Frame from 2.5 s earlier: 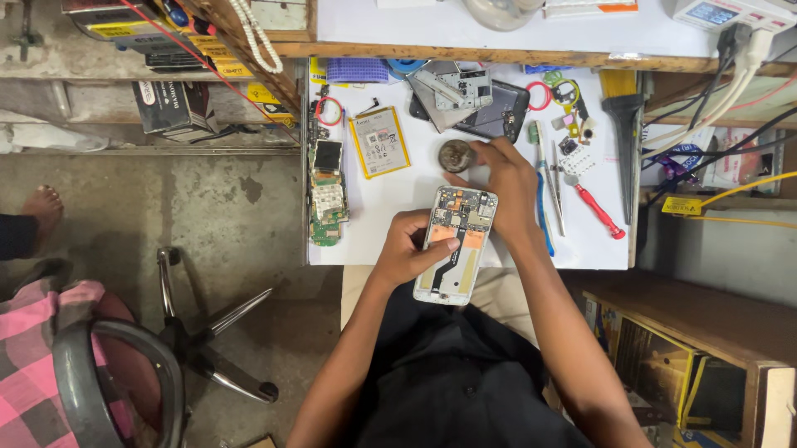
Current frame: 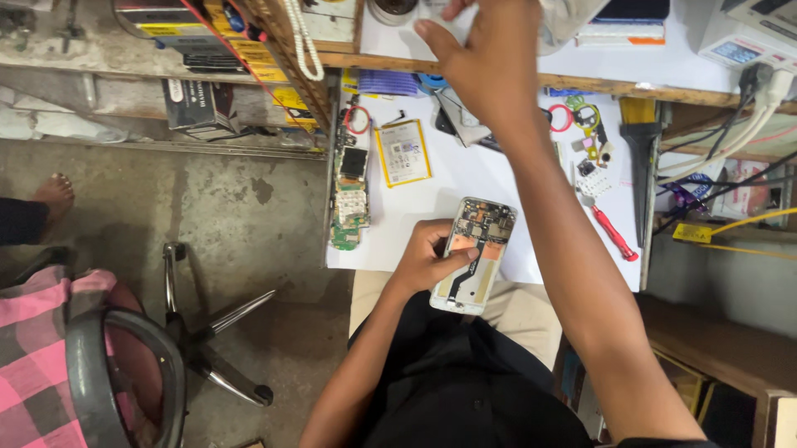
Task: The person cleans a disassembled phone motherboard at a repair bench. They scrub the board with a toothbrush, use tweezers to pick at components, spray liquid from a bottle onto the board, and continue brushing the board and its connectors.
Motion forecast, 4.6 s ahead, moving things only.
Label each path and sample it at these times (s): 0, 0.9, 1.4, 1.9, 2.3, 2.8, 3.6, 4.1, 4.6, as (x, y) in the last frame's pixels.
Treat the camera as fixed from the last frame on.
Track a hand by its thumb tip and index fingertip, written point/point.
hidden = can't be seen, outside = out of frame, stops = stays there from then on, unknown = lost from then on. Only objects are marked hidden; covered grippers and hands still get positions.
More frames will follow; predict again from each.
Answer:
opened white smartphone with exposed motherboard: (473, 255) (421, 248) (366, 337) (386, 285) (472, 275) (521, 214) (646, 275) (698, 335) (796, 431)
metal tweezers: (546, 210) (546, 210) (546, 210) (546, 210) outside hidden hidden hidden hidden
left hand: (484, 247)/(485, 237) (422, 233)/(440, 210) (378, 300)/(400, 259) (381, 247)/(419, 197) (469, 238)/(489, 194) (530, 182)/(549, 143) (657, 239)/(660, 178) (727, 306)/(713, 230) unknown

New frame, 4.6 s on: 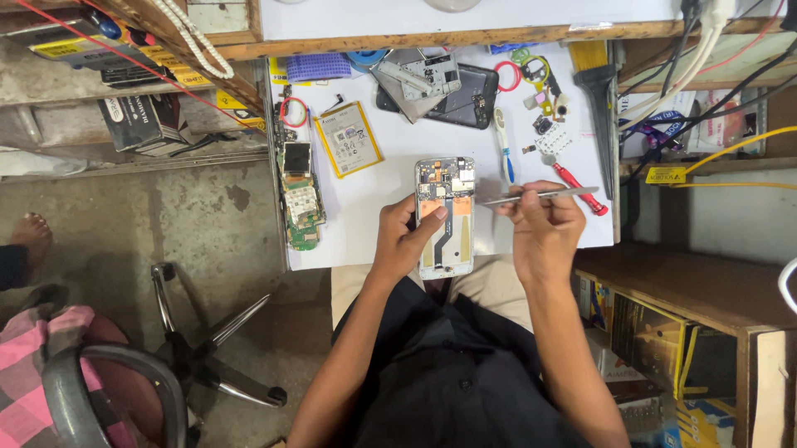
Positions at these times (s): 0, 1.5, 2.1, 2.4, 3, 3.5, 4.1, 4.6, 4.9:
metal tweezers: (539, 195) (505, 191) (507, 187) (505, 184) (502, 186) (501, 196) (496, 193) (498, 198) (504, 201)
right hand: (529, 193)/(528, 185) (498, 181)/(499, 183) (495, 185)/(500, 181) (494, 182)/(499, 177) (488, 183)/(496, 182) (482, 194)/(490, 193) (485, 191)/(493, 190) (484, 198)/(492, 196) (489, 198)/(495, 196)

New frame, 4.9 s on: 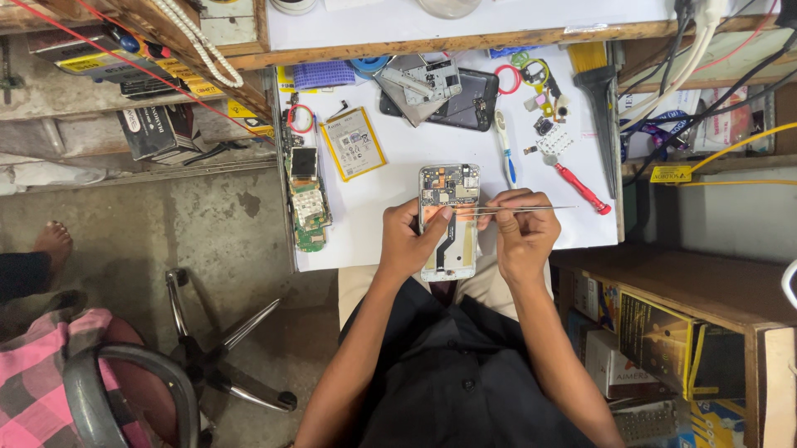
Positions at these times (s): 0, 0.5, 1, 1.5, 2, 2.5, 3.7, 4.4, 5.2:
opened white smartphone with exposed motherboard: (448, 221) (458, 211) (466, 203) (472, 207) (469, 206) (466, 203) (456, 194) stops
metal tweezers: (514, 209) (541, 192) (554, 190) (563, 189) (558, 187) (552, 184) (544, 175) stops
left hand: (448, 209)/(453, 206) (460, 199)/(462, 194) (466, 191)/(464, 187) (473, 195)/(474, 187) (472, 192)/(472, 187) (468, 191)/(468, 185) (458, 180)/(460, 177) stops
right hand: (499, 206)/(505, 203) (526, 185)/(531, 182) (539, 180)/(544, 177) (551, 181)/(553, 179) (549, 178)/(550, 176) (545, 176)/(543, 175) (527, 168)/(535, 166) stops

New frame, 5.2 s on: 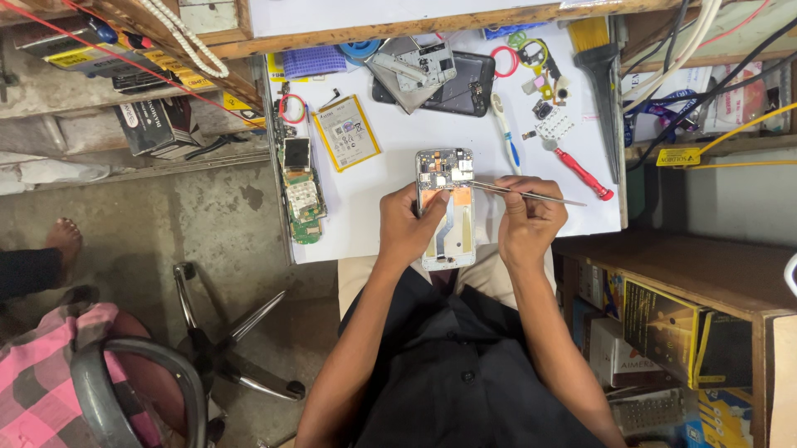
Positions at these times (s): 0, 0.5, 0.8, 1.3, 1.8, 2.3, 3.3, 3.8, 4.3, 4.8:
metal tweezers: (526, 194) (521, 198) (520, 197) (516, 197) (518, 198) (511, 209) (531, 186) (541, 184) (539, 182) (536, 177)
right hand: (508, 186)/(517, 181) (503, 192)/(509, 184) (505, 191)/(510, 183) (499, 191)/(503, 183) (498, 190)/(505, 182) (489, 195)/(491, 195) (520, 180)/(515, 178) (533, 179)/(527, 177) (530, 177)/(525, 174) (530, 169)/(522, 169)

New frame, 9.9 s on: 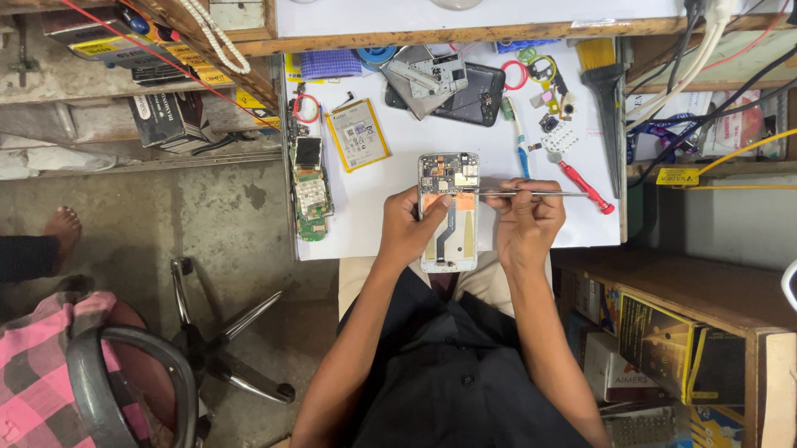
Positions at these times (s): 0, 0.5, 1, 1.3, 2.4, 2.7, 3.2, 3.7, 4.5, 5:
opened white smartphone with exposed motherboard: (448, 213) (448, 212) (447, 213) (448, 212) (446, 211) (443, 211) (441, 206) (437, 223) stops
metal tweezers: (528, 193) (527, 193) (525, 192) (526, 193) (523, 195) (519, 200) (509, 213) (538, 185) (506, 142) (502, 134)
left hand: (447, 199)/(451, 197) (447, 199)/(451, 197) (446, 199)/(451, 198) (447, 198)/(450, 197) (444, 199)/(450, 195) (442, 200)/(448, 194) (437, 206)/(441, 199) (430, 211)/(440, 204) (434, 214)/(443, 210) (430, 208)/(438, 204)
right hand: (523, 187)/(523, 184) (521, 188)/(522, 185) (519, 188)/(520, 184) (519, 188)/(520, 185) (519, 188)/(515, 181) (514, 194)/(513, 185) (498, 212)/(505, 201) (530, 176)/(535, 176) (496, 144)/(499, 134) (491, 135)/(495, 126)

